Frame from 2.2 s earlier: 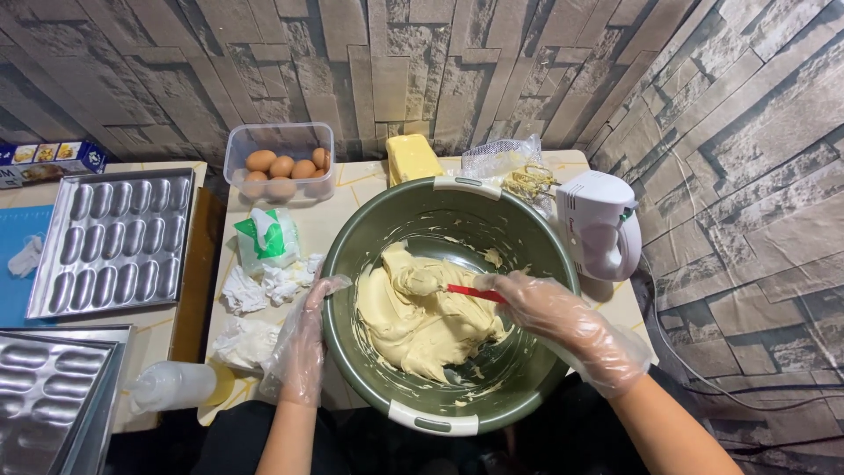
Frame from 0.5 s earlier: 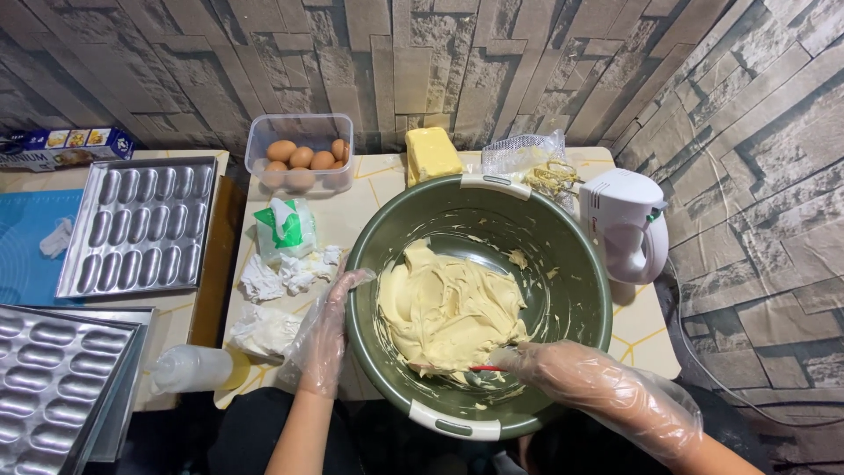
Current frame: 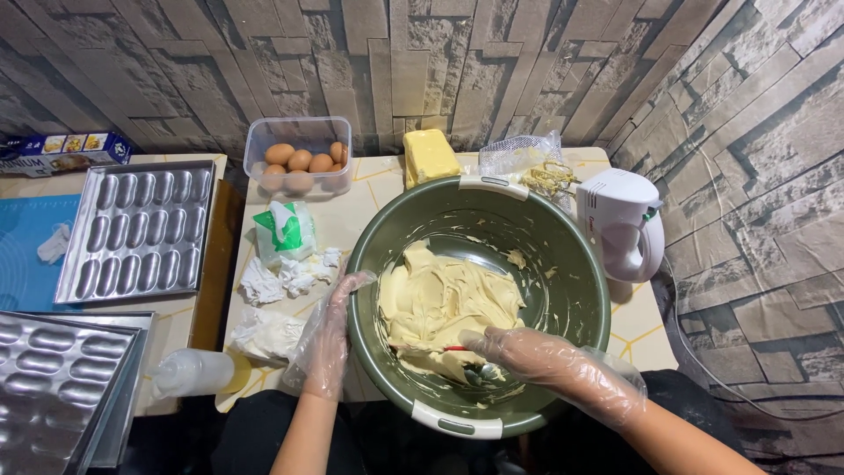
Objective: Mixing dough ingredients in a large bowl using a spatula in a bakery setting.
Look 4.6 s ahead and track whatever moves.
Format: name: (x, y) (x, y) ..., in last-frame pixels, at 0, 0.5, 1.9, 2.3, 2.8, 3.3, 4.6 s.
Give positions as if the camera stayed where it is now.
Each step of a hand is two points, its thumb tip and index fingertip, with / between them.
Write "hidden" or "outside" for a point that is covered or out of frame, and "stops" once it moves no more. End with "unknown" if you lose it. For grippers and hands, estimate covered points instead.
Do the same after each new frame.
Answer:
red spatula: (451, 348) (442, 292) (476, 265) (455, 315) (530, 330) (549, 344) (453, 276)
left hand: (349, 280)/(367, 272) (368, 269)/(367, 268) (365, 272)/(365, 266) (372, 268)/(360, 262) (356, 279)/(355, 256) (372, 268)/(366, 258) (369, 278)/(371, 266)
right hand: (465, 340)/(488, 327) (521, 295)/(477, 283) (566, 288)/(513, 286) (507, 352)/(482, 320) (571, 318)/(544, 321) (555, 324)/(579, 332) (485, 287)/(483, 282)

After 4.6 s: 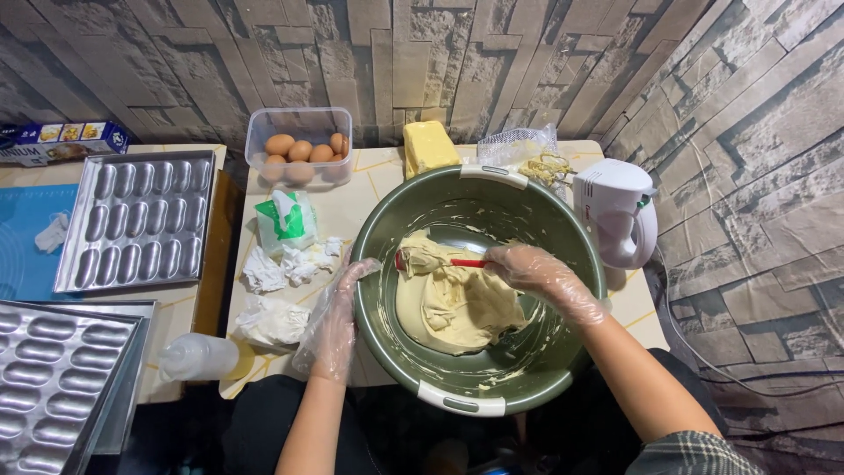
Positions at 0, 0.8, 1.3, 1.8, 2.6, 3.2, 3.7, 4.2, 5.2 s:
red spatula: (458, 263) (478, 261) (467, 309) (559, 270) (536, 311) (487, 267) (476, 299) (546, 299) (529, 295)
left hand: (378, 262)/(379, 252) (373, 264)/(372, 253) (362, 268)/(378, 261) (366, 267)/(363, 251) (365, 261)/(373, 254) (367, 265)/(365, 252) (349, 282)/(371, 265) (348, 281)/(369, 266) (340, 278)/(352, 254)
right hand: (489, 272)/(487, 268) (525, 294)/(520, 266) (541, 321)/(489, 298) (633, 300)/(590, 281) (541, 370)/(545, 358) (514, 310)/(520, 311) (502, 325)/(518, 330) (568, 326)/(564, 327) (555, 325)/(554, 326)

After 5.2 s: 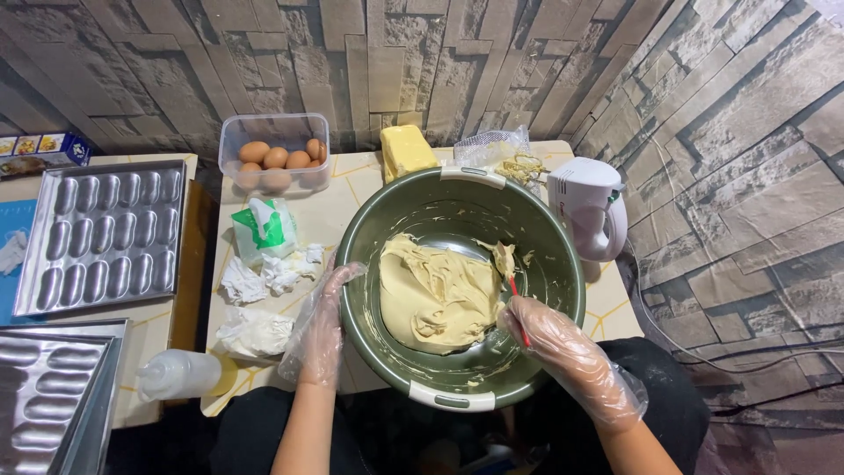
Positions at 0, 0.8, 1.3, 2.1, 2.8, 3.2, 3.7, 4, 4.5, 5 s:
red spatula: (513, 289) (461, 262) (430, 305) (471, 248) (468, 252) (469, 256) (470, 249) (473, 244) (469, 239) (462, 243)
left hand: (325, 284)/(335, 259) (356, 264)/(355, 252) (329, 286)/(349, 268) (359, 263)/(350, 248) (359, 268)/(354, 252) (351, 261)/(363, 254) (364, 261)/(355, 251) (348, 276)/(348, 262) (352, 270)/(356, 258) (351, 273)/(355, 263)
right hand: (539, 316)/(537, 318) (459, 277)/(451, 291) (434, 348)/(430, 333) (486, 248)/(468, 236) (515, 240)/(513, 211) (488, 277)/(503, 284) (493, 259)/(498, 273) (498, 253)/(480, 251) (491, 241)/(475, 233) (485, 240)/(469, 234)

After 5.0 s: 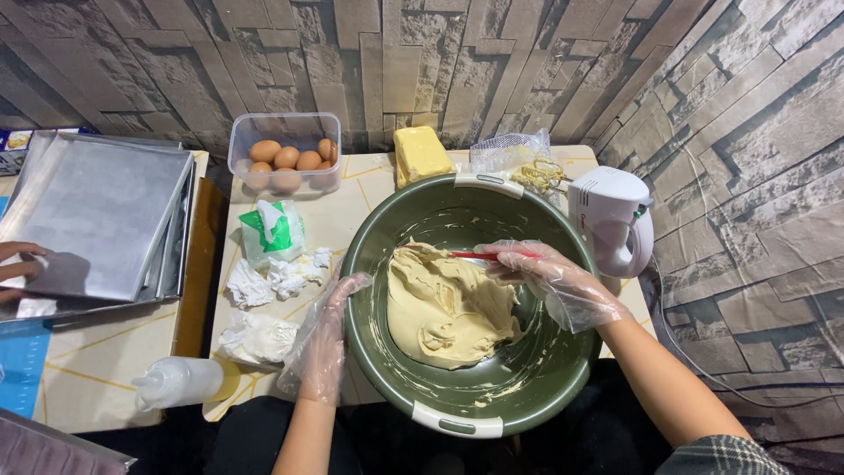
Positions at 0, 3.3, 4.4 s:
red spatula: (472, 256) (446, 306) (473, 288)
left hand: (355, 284)/(360, 273) (337, 293)/(353, 274) (356, 268)/(362, 267)
right hand: (497, 255)/(481, 246) (512, 332)/(466, 308) (512, 309)/(500, 296)

